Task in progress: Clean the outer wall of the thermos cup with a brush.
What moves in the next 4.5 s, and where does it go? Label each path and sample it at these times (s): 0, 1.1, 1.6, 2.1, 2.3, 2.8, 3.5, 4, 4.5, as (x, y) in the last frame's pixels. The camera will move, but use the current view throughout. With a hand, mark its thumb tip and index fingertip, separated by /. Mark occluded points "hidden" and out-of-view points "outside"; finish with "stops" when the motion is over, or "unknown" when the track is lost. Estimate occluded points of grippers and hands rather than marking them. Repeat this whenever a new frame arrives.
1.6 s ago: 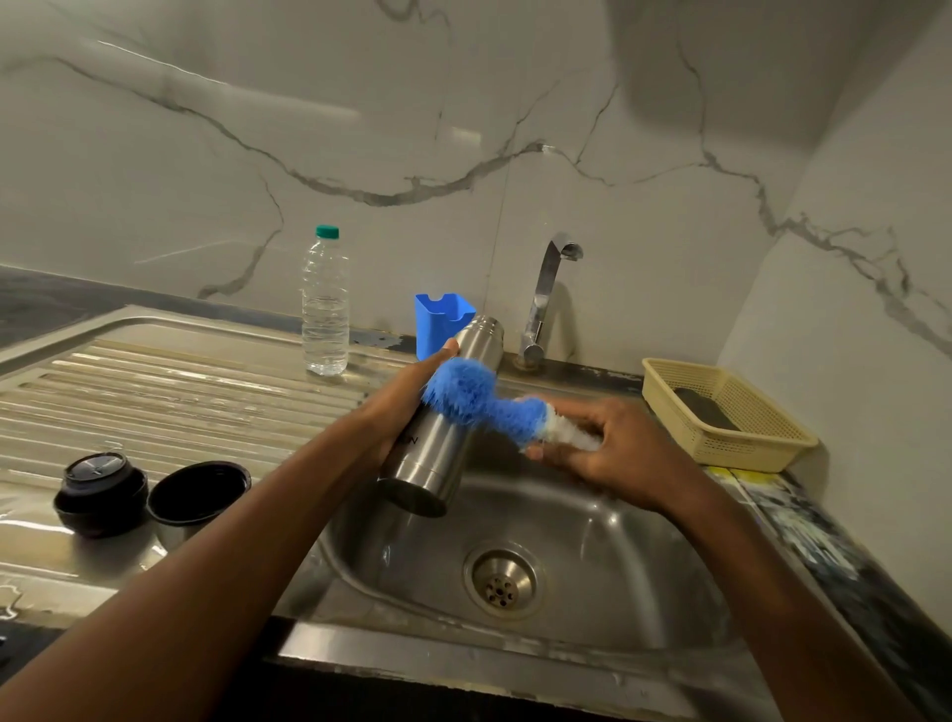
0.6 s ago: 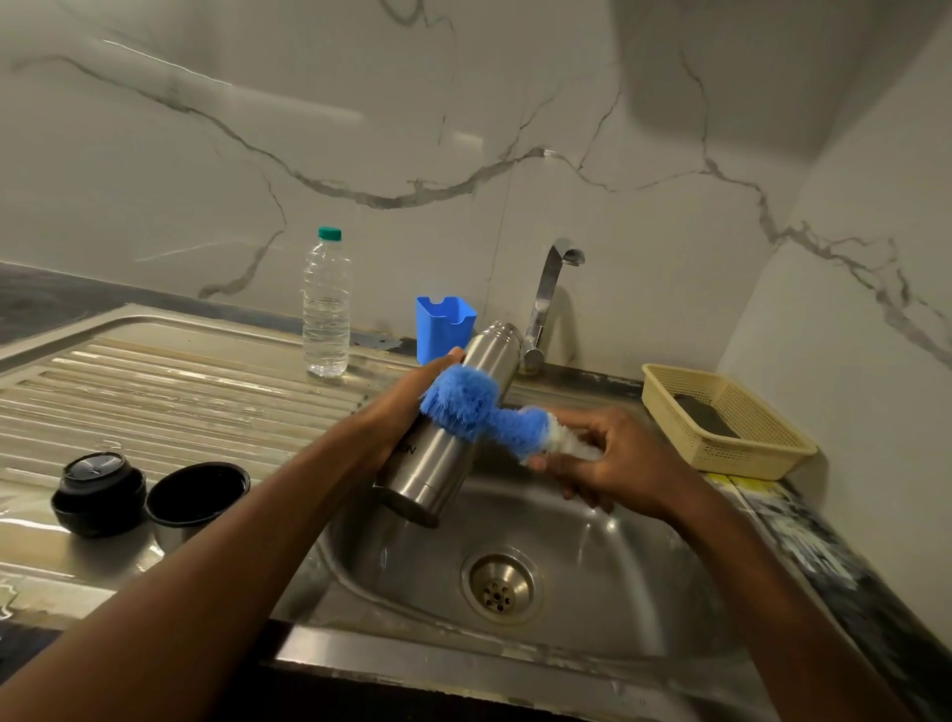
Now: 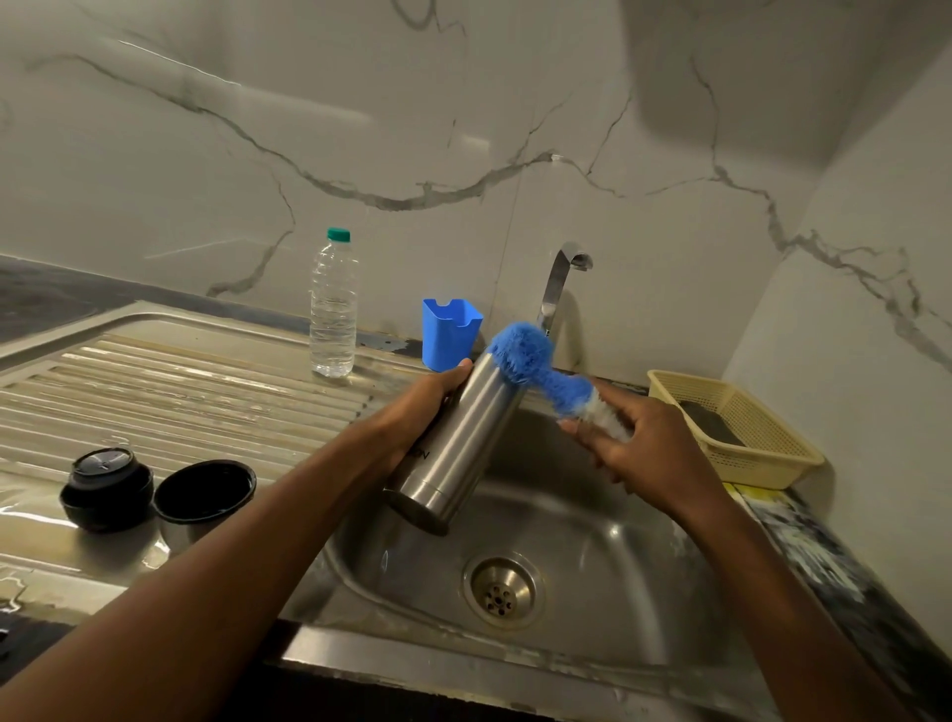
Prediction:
blue and white bottle brush: (568, 393) (547, 412) (558, 404) (577, 390) (548, 418) (556, 411) (575, 393) (566, 404) (546, 418)
left hand: (473, 361)/(478, 405) (471, 365)/(474, 403) (482, 368)/(484, 402) (479, 363)/(487, 402) (487, 376)/(488, 409) (481, 377)/(478, 412) (486, 367)/(491, 405) (483, 371)/(485, 414) (477, 368)/(479, 409)
right hand: (565, 425)/(572, 375) (553, 443)/(548, 391) (563, 429)/(564, 381) (572, 416)/(576, 378) (556, 446)/(547, 401) (562, 438)/(561, 391) (573, 422)/(575, 382) (564, 438)/(560, 395) (551, 448)/(543, 403)

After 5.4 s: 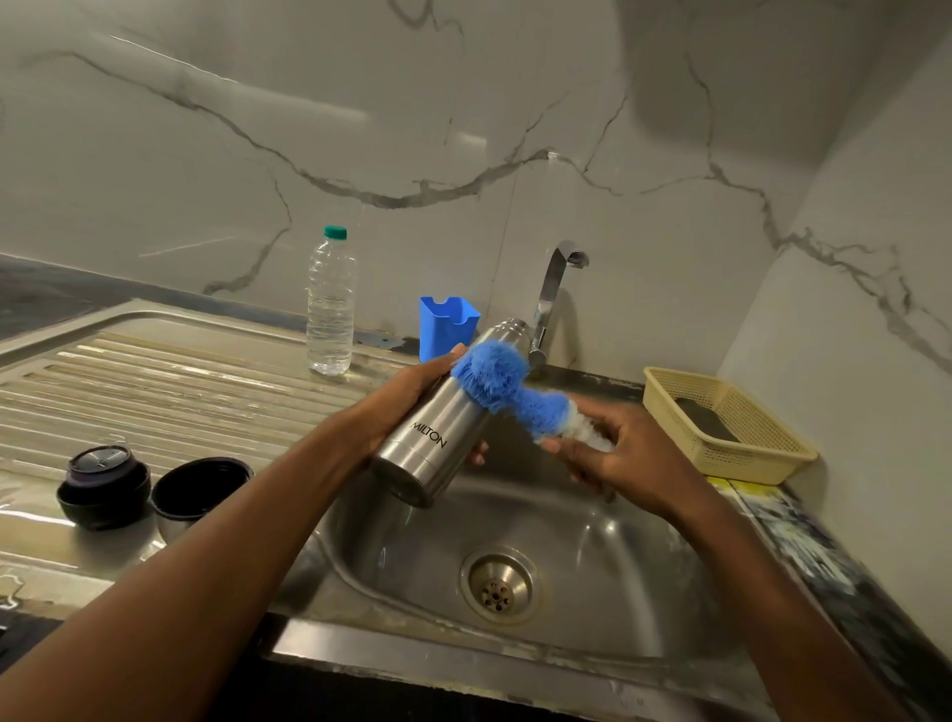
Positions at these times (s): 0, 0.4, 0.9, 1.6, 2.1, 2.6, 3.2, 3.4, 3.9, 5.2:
blue and white bottle brush: (543, 412) (533, 425) (548, 405) (513, 456) (522, 441) (524, 432) (505, 470) (523, 435) (506, 465) (514, 456)
left hand: (476, 357)/(481, 398) (469, 356)/(478, 400) (469, 350)/(477, 393) (454, 347)/(463, 383) (447, 344)/(459, 382) (450, 348)/(458, 384) (460, 351)/(458, 389) (461, 354)/(463, 390) (461, 352)/(462, 383) (462, 357)/(466, 392)
right hand: (550, 438)/(546, 392) (542, 450)/(536, 406) (546, 439)/(545, 389) (528, 485)/(508, 440) (530, 472)/(516, 430) (531, 471)/(517, 431) (524, 495)/(503, 450) (527, 474)/(514, 427) (521, 496)/(499, 451) (529, 481)/(514, 435)

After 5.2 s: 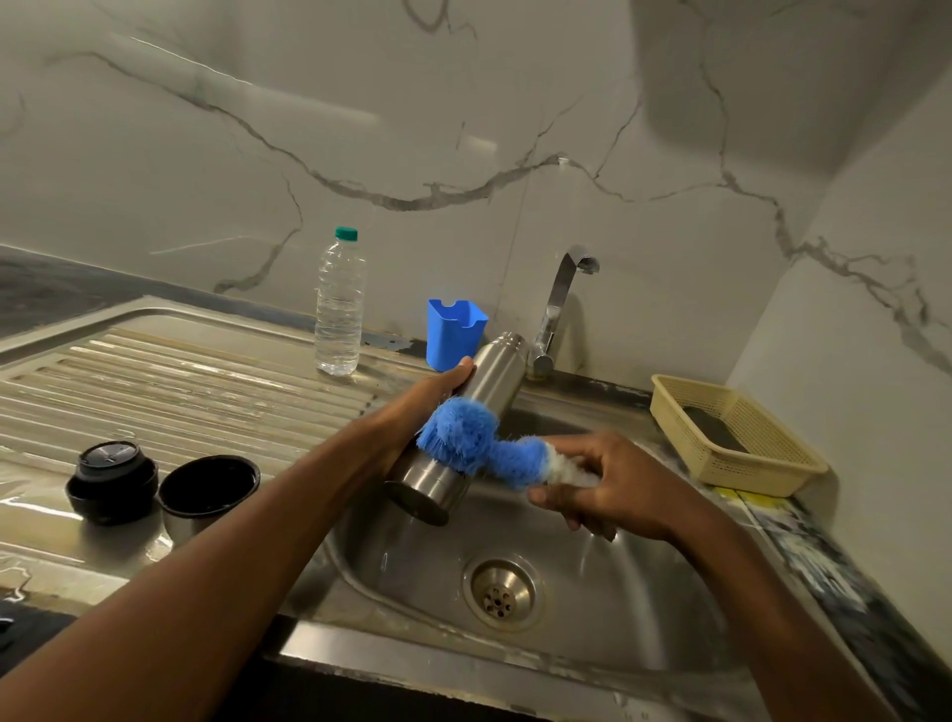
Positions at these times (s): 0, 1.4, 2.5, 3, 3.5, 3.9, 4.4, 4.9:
blue and white bottle brush: (521, 462) (556, 415) (545, 434) (570, 410) (547, 437) (571, 410) (581, 399) (572, 409)
left hand: (469, 360)/(473, 396) (478, 362)/(481, 404) (477, 361)/(479, 405) (483, 365)/(482, 411) (479, 365)/(480, 405) (485, 368)/(486, 416) (490, 374)/(487, 412) (496, 373)/(506, 369)
right hand: (535, 488)/(520, 441) (553, 449)/(551, 407) (549, 461)/(542, 420) (564, 445)/(563, 407) (551, 464)/(542, 426) (568, 437)/(570, 404) (577, 424)/(579, 405) (573, 435)/(569, 415)

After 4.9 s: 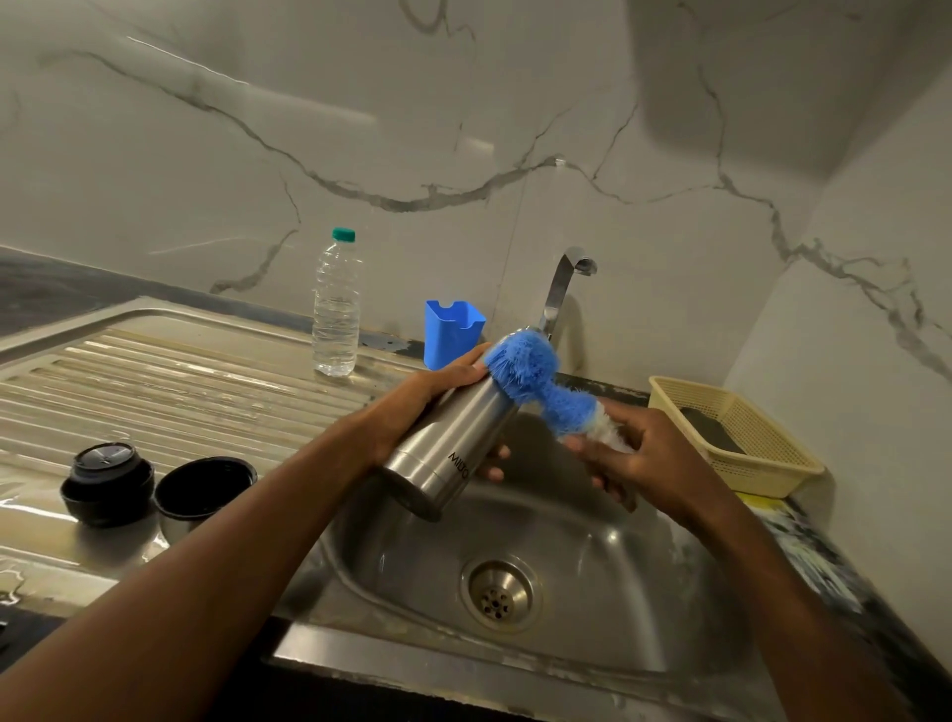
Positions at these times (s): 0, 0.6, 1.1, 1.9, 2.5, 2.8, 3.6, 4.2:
blue and white bottle brush: (570, 411) (576, 405) (582, 402) (585, 412) (570, 420) (567, 425) (564, 434) (592, 407)
left hand: (493, 374)/(504, 371) (486, 372)/(487, 405) (496, 370)/(489, 413) (495, 384)/(489, 426) stops
right hand: (571, 437)/(567, 416) (573, 433)/(574, 405) (582, 429)/(582, 401) (581, 442)/(585, 401) (569, 446)/(575, 396) (568, 455)/(570, 403) (565, 467)/(562, 414) (582, 434)/(594, 387)

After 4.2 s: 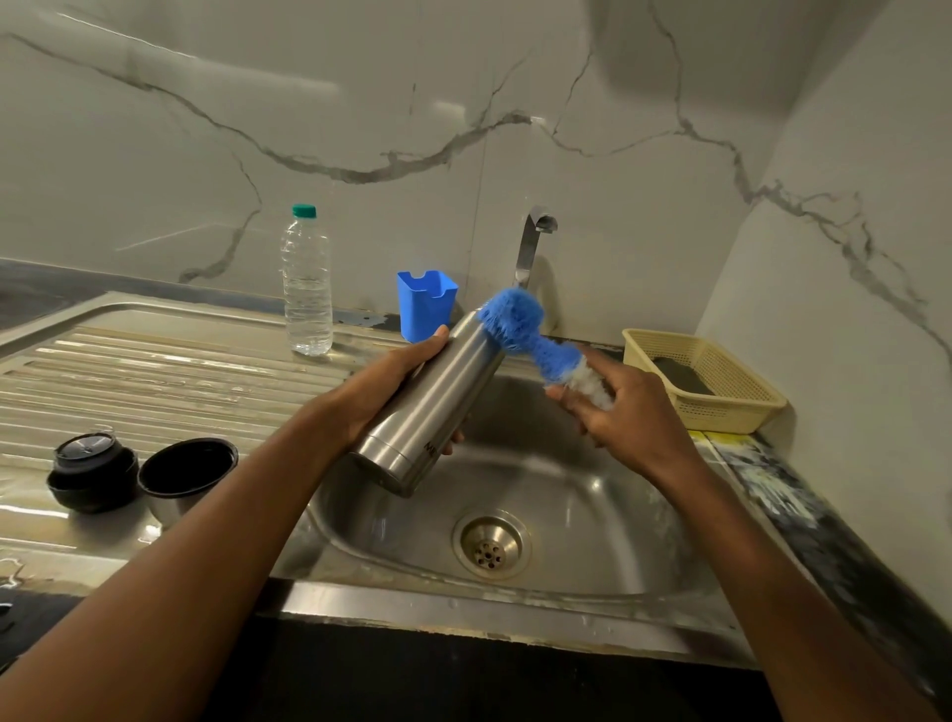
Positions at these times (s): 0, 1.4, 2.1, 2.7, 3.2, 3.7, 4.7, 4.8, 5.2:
stainless steel thermos: (445, 390) (432, 398) (430, 397) (426, 398) (433, 390) (433, 391) (430, 373) (429, 379) (432, 383)
blue and white bottle brush: (558, 360) (516, 398) (522, 390) (510, 396) (517, 391) (500, 418) (508, 417) (501, 417) (494, 423)
left hand: (451, 338)/(458, 387) (446, 334)/(455, 381) (446, 334)/(452, 379) (444, 331)/(452, 374) (445, 327)/(453, 366) (437, 328)/(446, 365) stops
right hand: (549, 387)/(558, 341) (519, 425)/(513, 374) (520, 425)/(514, 370) (516, 418)/(514, 369) (516, 423)/(516, 367) (504, 453)/(491, 399) (510, 448)/(497, 395) (507, 450)/(492, 398) (504, 454)/(489, 402)

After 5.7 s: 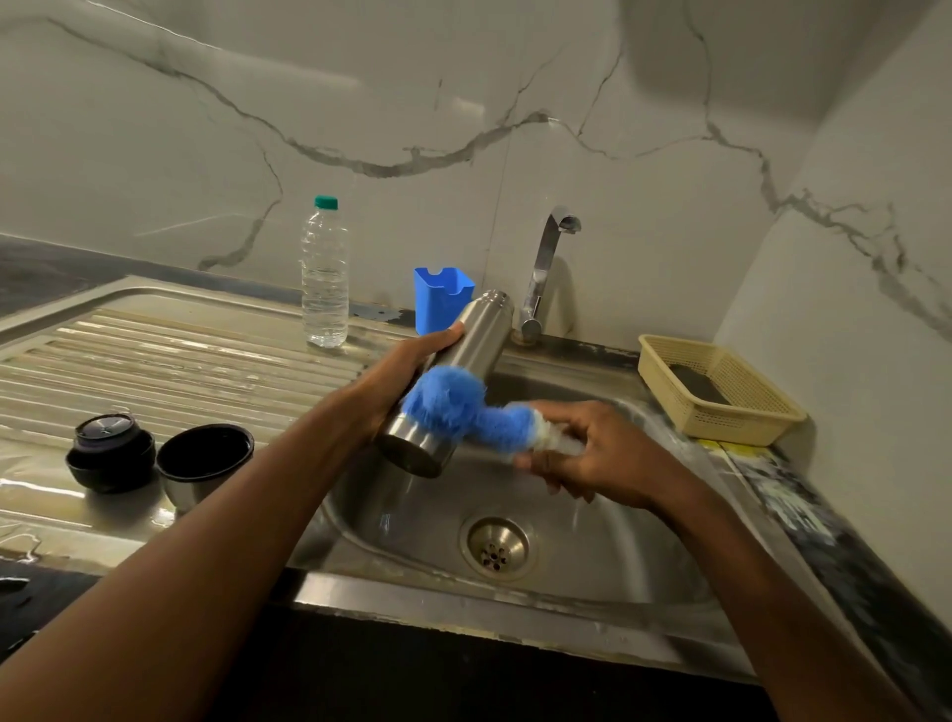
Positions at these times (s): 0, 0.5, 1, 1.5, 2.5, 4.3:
blue and white bottle brush: (506, 427) (509, 429) (505, 425) (517, 411) (512, 407) (505, 430)

